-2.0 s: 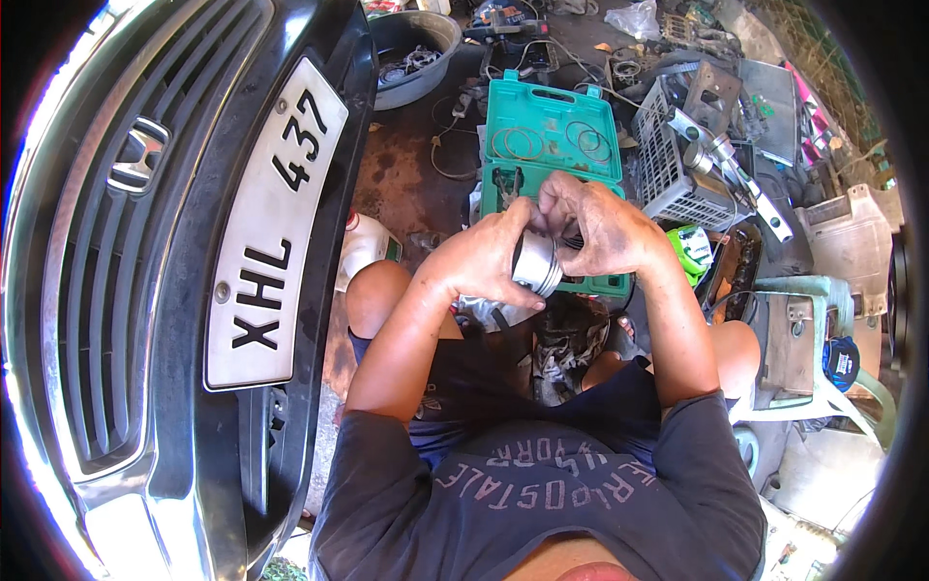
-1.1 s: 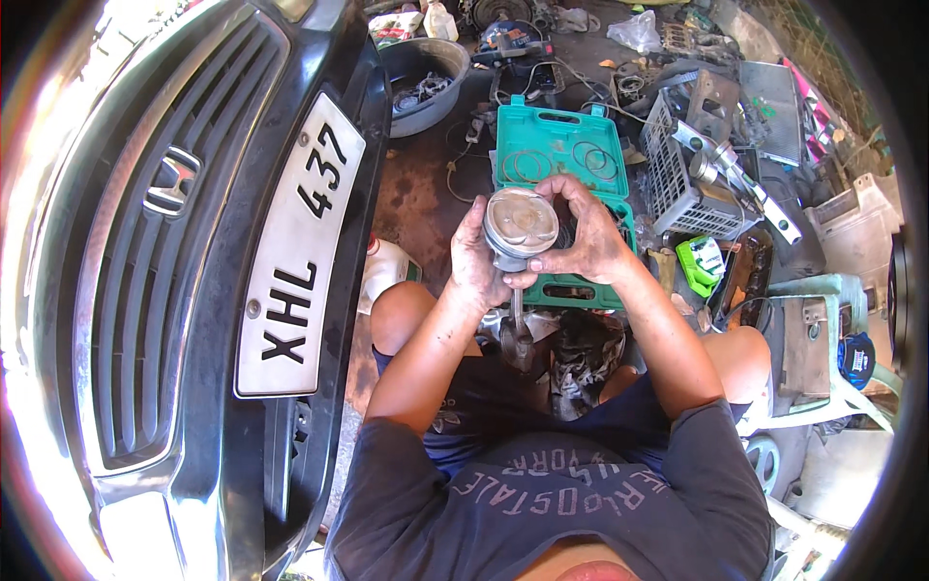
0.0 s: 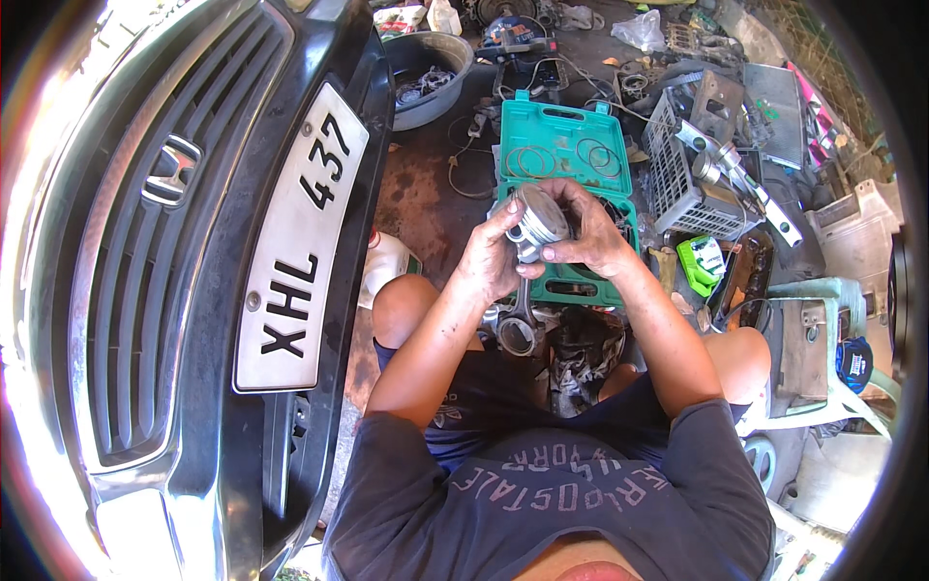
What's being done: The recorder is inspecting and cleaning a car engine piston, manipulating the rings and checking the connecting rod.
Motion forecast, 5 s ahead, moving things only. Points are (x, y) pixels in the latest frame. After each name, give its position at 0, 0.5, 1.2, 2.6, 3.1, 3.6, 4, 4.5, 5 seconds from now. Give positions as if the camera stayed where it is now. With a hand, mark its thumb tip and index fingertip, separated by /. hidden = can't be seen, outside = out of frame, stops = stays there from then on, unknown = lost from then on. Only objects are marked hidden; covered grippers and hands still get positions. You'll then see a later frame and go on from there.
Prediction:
silver piston with connecting rod: (533, 225) (535, 223) (523, 212) (519, 216) (521, 217) (530, 239) (522, 222) (529, 216) (502, 206)
left hand: (508, 198)/(543, 199) (497, 187)/(545, 199) (553, 236)/(512, 184) (554, 239)/(499, 178) (554, 239)/(501, 184) (553, 270)/(524, 200) (473, 206)/(527, 185) (489, 202)/(529, 188) (490, 203)/(484, 178)
right hand: (545, 259)/(536, 193) (548, 253)/(534, 195) (557, 237)/(541, 190) (558, 223)/(537, 212) (556, 225)/(540, 219) (579, 221)/(564, 183) (536, 267)/(537, 182) (521, 246)/(535, 191) (550, 219)/(536, 200)

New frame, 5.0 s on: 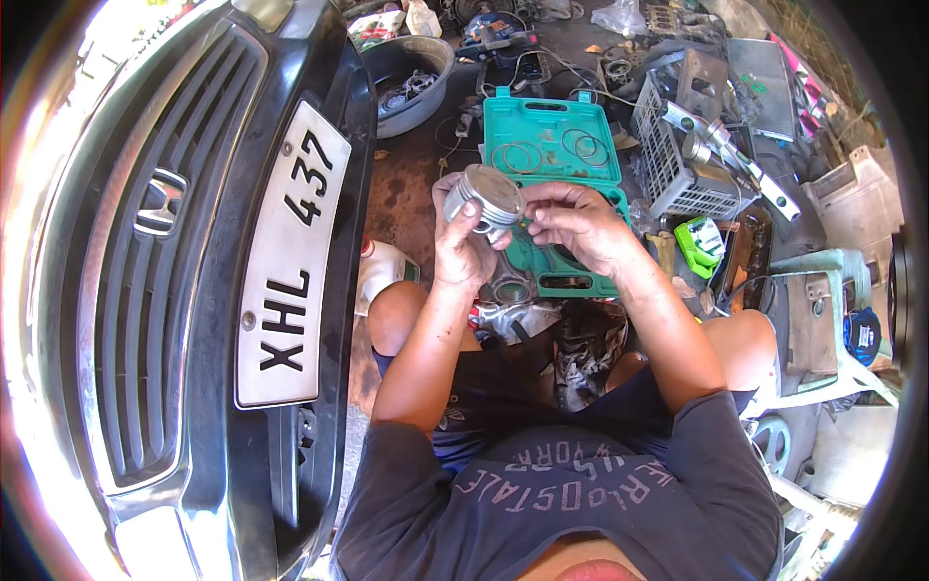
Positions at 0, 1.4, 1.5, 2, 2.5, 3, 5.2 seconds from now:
silver piston with connecting rod: (486, 206) (489, 215) (487, 217) (495, 212) (521, 229) (535, 230) (546, 191)
left hand: (472, 205)/(467, 180) (465, 210)/(464, 177) (467, 212)/(463, 179) (513, 227)/(471, 180) (547, 260)/(511, 196) (556, 274)/(525, 185) (510, 206)/(514, 209)
right hand: (536, 215)/(522, 197) (530, 220)/(520, 223) (529, 221)/(519, 224) (540, 220)/(522, 207) (536, 247)/(521, 196) (553, 268)/(534, 194) (538, 231)/(562, 153)

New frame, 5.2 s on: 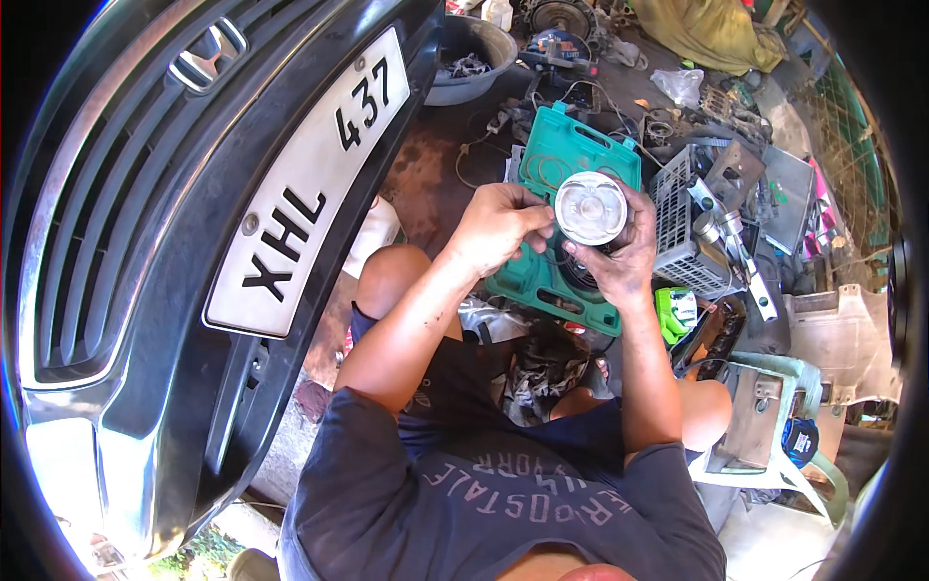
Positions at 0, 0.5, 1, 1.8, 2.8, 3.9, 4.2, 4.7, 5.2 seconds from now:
silver piston with connecting rod: (591, 212) (590, 214) (591, 217) (592, 215) (591, 214) (492, 173) (496, 168) (505, 175) (522, 185)
thin metal piston ring: (620, 189) (620, 189) (620, 189) (620, 189) (620, 189) (620, 189) (620, 189) (617, 191) (621, 157)
left hand: (552, 212)/(550, 216) (557, 207)/(559, 222) (560, 203)/(563, 216) (560, 205)/(566, 216) (581, 219)/(577, 184) (462, 162)/(502, 150) (466, 153)/(503, 148) (466, 138)/(508, 156) (479, 141)/(527, 158)
right hand: (569, 244)/(619, 185) (572, 245)/(615, 188) (574, 241)/(609, 192) (576, 239)/(612, 192) (601, 231)/(602, 190) (650, 231)/(654, 222) (634, 218)/(637, 213) (622, 217)/(623, 212) (639, 172)/(638, 169)

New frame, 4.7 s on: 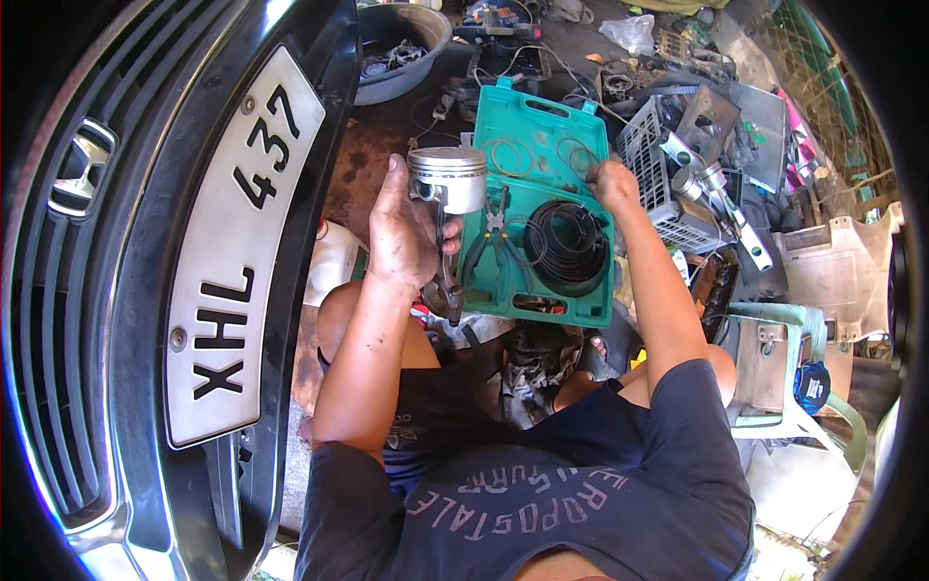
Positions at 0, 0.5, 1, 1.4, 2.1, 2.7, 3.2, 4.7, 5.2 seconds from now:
silver piston with connecting rod: (447, 186) (471, 192) (485, 195) (488, 199) (512, 212) (520, 223) (521, 223) (512, 218) (515, 217)
thin metal piston ring: (582, 163) (582, 129) (499, 180) (495, 186) (529, 209) (541, 234) (544, 231) (554, 221) (529, 175)
left hand: (390, 155)/(448, 161) (408, 153)/(471, 156) (436, 159)/(488, 168) (465, 177)/(486, 161) (476, 181)/(504, 165) (490, 193)/(519, 180) (491, 205)/(520, 181) (480, 180)/(516, 180) (478, 183)/(509, 174)
right hand: (593, 188)/(592, 182) (605, 140)/(603, 137) (541, 203)/(530, 196) (539, 211)/(528, 202) (551, 187)/(543, 174) (553, 205)/(548, 191) (555, 200)/(553, 183) (572, 195)/(569, 177) (545, 223)/(540, 209)

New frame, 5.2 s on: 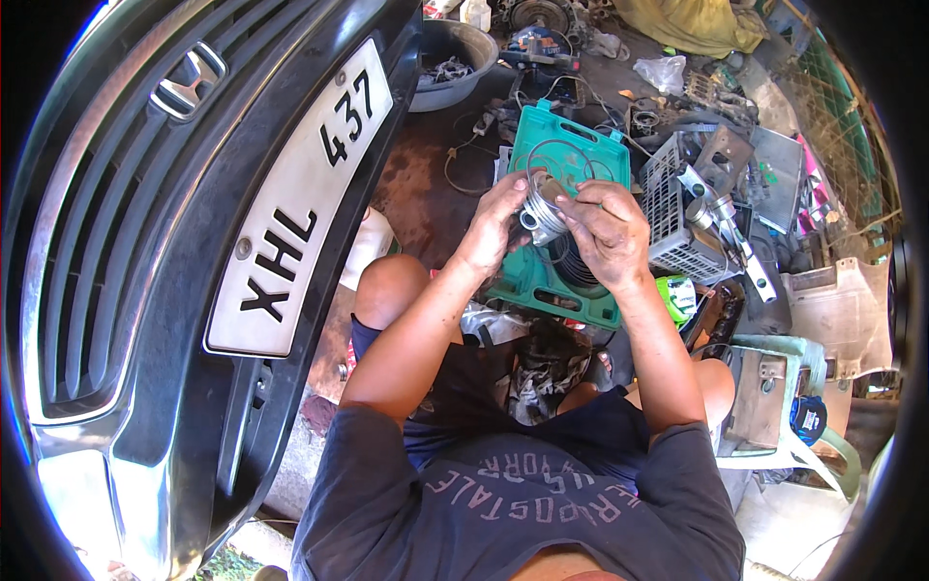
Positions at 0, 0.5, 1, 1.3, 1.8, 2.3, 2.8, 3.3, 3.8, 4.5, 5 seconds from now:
silver piston with connecting rod: (544, 212) (541, 211) (534, 199) (533, 201) (543, 220) (547, 233) stops
thin metal piston ring: (560, 173) (567, 171) (554, 190) (555, 193) (566, 217) (563, 231) stops
left hand: (517, 178)/(542, 178) (523, 193)/(539, 175) (532, 194)/(530, 167) (544, 204)/(531, 170) (552, 222)/(544, 189) (552, 225)/(556, 206) (551, 227)/(558, 202) (542, 225)/(558, 199) (540, 228)/(556, 205) (547, 227)/(558, 212) (546, 225)/(559, 212)
right hand: (569, 217)/(566, 202) (573, 220)/(563, 203) (552, 229)/(554, 212) (552, 229)/(558, 218) (580, 196)/(578, 180) (566, 202)/(564, 200) (567, 203)/(565, 199) (575, 202)/(574, 196) (571, 203)/(569, 196) (568, 203)/(567, 196) (573, 201)/(565, 202)

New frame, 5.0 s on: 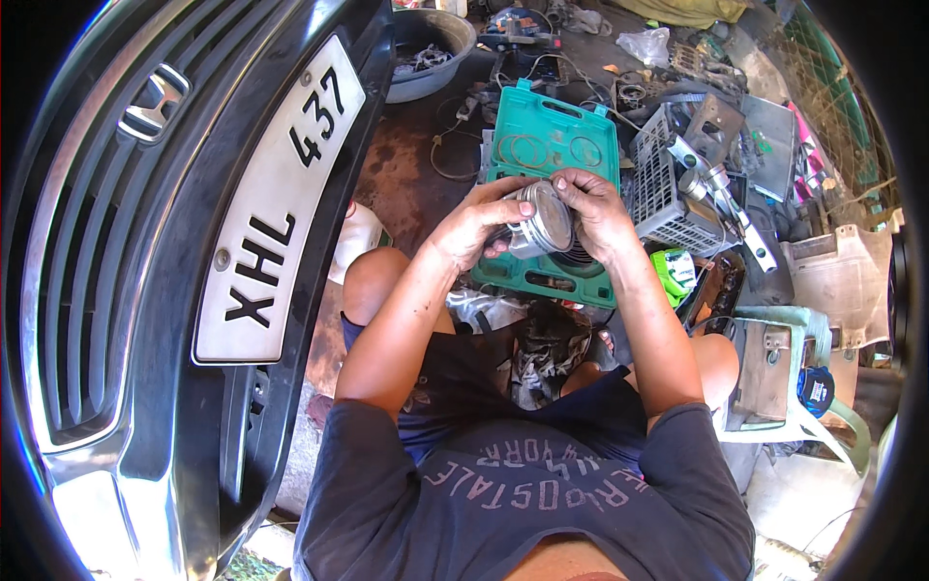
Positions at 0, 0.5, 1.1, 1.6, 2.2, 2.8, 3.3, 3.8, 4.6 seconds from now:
silver piston with connecting rod: (536, 219) (538, 224) (525, 199) (516, 189) (532, 189) (540, 236) (546, 281) (543, 274) (554, 225)
thin metal piston ring: (547, 215) (548, 220) (535, 190) (522, 174) (548, 189) (555, 247) (552, 295) (551, 283) (574, 231)
left hand: (529, 206)/(544, 192) (532, 212)/(545, 184) (514, 174)/(525, 161) (478, 154)/(519, 171) (550, 226)/(526, 154) (542, 277)/(544, 180) (526, 314)/(571, 241) (524, 304)/(569, 234) (562, 260)/(561, 188)
right hand: (559, 180)/(550, 181) (559, 186)/(539, 187) (558, 198)/(540, 184) (560, 203)/(540, 175) (569, 201)/(550, 165) (572, 228)/(562, 217) (577, 275)/(577, 265) (576, 251)/(576, 245) (551, 280)/(572, 193)

